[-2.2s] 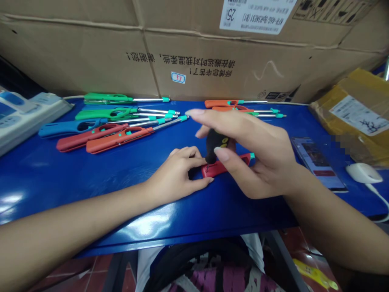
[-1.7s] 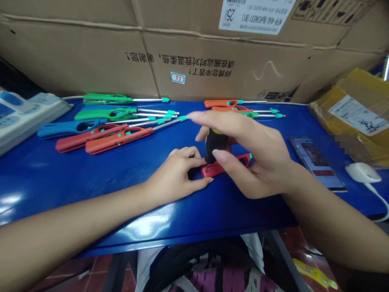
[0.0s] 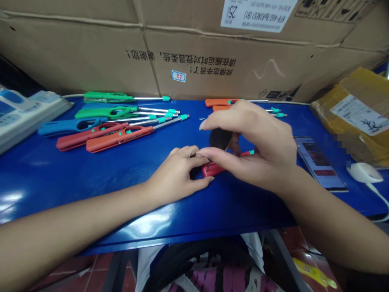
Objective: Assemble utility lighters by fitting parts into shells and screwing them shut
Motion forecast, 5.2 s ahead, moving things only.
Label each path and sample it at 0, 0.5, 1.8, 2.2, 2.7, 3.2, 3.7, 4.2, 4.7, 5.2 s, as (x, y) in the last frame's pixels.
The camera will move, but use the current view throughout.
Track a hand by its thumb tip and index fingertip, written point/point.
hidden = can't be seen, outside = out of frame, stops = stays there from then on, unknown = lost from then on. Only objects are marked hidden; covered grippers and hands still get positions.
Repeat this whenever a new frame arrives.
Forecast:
red utility lighter: (216, 169) (216, 169) (215, 169) (214, 170) (217, 167) (217, 167) (224, 164) (211, 166) (182, 152) (215, 96)
black and yellow screwdriver: (219, 140) (218, 145) (218, 142) (221, 143) (219, 146) (222, 142) (254, 124) (226, 133) (225, 139) (223, 146)
left hand: (211, 177)/(212, 168) (211, 177)/(212, 169) (212, 178)/(211, 169) (212, 177)/(213, 167) (214, 178)/(214, 167) (213, 177)/(213, 167) (209, 177)/(212, 163) (199, 175)/(197, 166) (158, 149)/(171, 154) (210, 100)/(206, 97)
right hand: (203, 151)/(200, 132) (210, 153)/(198, 138) (216, 151)/(196, 128) (207, 155)/(199, 136) (228, 150)/(194, 137) (221, 151)/(199, 133) (235, 117)/(251, 107) (224, 136)/(226, 127) (230, 142)/(225, 139) (232, 150)/(226, 148)

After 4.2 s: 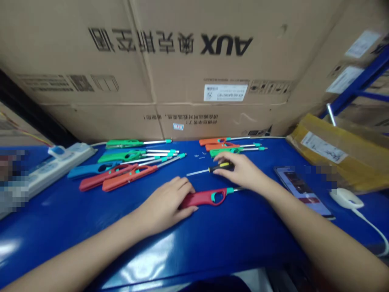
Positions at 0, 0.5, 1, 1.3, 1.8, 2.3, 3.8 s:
red utility lighter: (207, 198) (181, 187) (207, 139) (213, 137) stops
black and yellow screwdriver: (216, 168) (218, 172) (218, 179) (219, 179) (220, 179) (225, 178) (218, 166)
green lighter shell half (base): (221, 152) (221, 152) (221, 152) (221, 152) (221, 152) (225, 151) (207, 203)
metal nozzle tube with wires: (250, 148) (250, 148) (250, 148) (250, 148) (250, 148) (252, 147) (251, 199)
left hand: (196, 207)/(194, 198) (163, 187)/(172, 189) (202, 144)/(199, 140) (209, 142)/(208, 135) (212, 140)/(211, 132) (225, 155)/(226, 147) (200, 208)/(210, 193)
right hand: (215, 171)/(216, 163) (221, 175)/(217, 172) (223, 183)/(218, 181) (223, 182)/(219, 182) (223, 182)/(219, 181) (227, 182)/(225, 181) (230, 172)/(215, 166)

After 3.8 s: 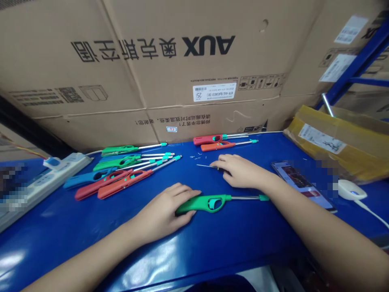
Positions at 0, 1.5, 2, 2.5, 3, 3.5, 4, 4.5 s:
black and yellow screwdriver: (211, 166) (200, 171) stops
green lighter shell half (base): (204, 204) (199, 213) (194, 206) (189, 192) (189, 192) (191, 190) (190, 190) (189, 184)
green lighter shell half (cover): (204, 203) (194, 192) (199, 192) (204, 228) stops
teal plastic trigger: (215, 204) (216, 222) (216, 222) (205, 194) (203, 204) stops
metal nozzle tube with wires: (246, 198) (233, 206) (233, 206) (200, 195) (202, 192) (198, 198) (199, 197) (200, 190)
clear gas tank with valve: hidden (193, 210) (189, 199) (185, 191) (183, 191) (186, 196) (188, 199) (182, 202)
left hand: (194, 211)/(204, 194) (191, 200)/(191, 178) (194, 210)/(198, 201) (188, 197)/(188, 191) (186, 194)/(185, 192) (192, 200)/(190, 197) (192, 202)/(191, 200) (190, 203)/(188, 203)
right hand: (225, 172)/(210, 167) (205, 186)/(211, 187) (213, 179)/(220, 188) (213, 195)/(217, 195) (217, 188)/(205, 190) (197, 195)/(199, 198) (200, 196)/(203, 201) (204, 191)/(204, 194)

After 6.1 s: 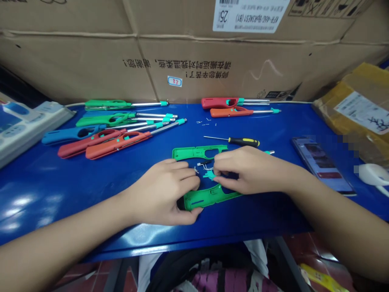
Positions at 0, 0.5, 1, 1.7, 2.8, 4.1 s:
green lighter shell half (cover): (210, 196) (210, 194) (210, 194) (210, 194) (194, 191) (197, 177)
teal plastic trigger: (210, 174) (224, 158) hidden hidden (223, 158) (223, 158)
metal nozzle tube with wires: (210, 168) (210, 168) (214, 168) (214, 167) (232, 172) (225, 175)
clear gas tank with valve: (195, 170) (191, 171) (194, 167) (189, 162) stops
left hand: (199, 208)/(192, 194) (190, 182)/(189, 174) (190, 169)/(188, 168) (185, 163)/(180, 165) (180, 198)/(175, 190) (190, 187)/(190, 173)
right hand: (218, 180)/(228, 182) (236, 155)/(234, 157) (213, 170)/(214, 167) (216, 167)/(219, 171) (238, 171)/(241, 175) (232, 178)/(228, 177)

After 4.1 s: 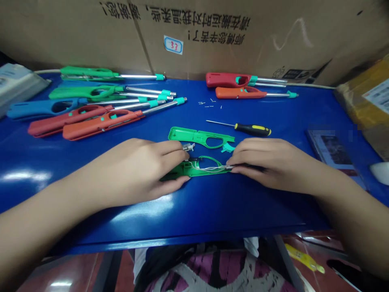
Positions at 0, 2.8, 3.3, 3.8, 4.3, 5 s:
metal nozzle tube with wires: (229, 167) (228, 164) (225, 164) (224, 164) (223, 165) (217, 166)
right hand: (236, 171)/(231, 170) (233, 168)/(227, 163) (233, 164)/(228, 166) (233, 163)/(229, 166) (232, 164)/(229, 167) (226, 173)/(218, 171)

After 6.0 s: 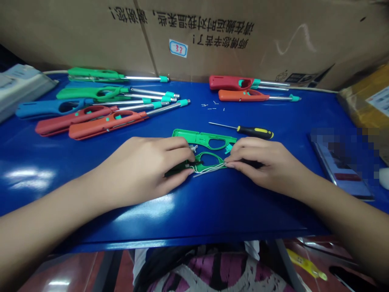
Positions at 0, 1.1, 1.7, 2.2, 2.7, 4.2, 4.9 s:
teal plastic trigger: (229, 148) (229, 148) (232, 148) (232, 154) (227, 153) (219, 160) (215, 171)
metal nozzle tube with wires: (224, 165) (227, 167) (239, 165) (239, 165) (239, 165) (239, 165) hidden
right hand: (230, 162)/(226, 167) (234, 165)/(231, 169) (236, 152)/(237, 146) (236, 156)/(237, 151) (239, 156)/(236, 159) (229, 167)/(228, 168) (227, 174)/(223, 174)

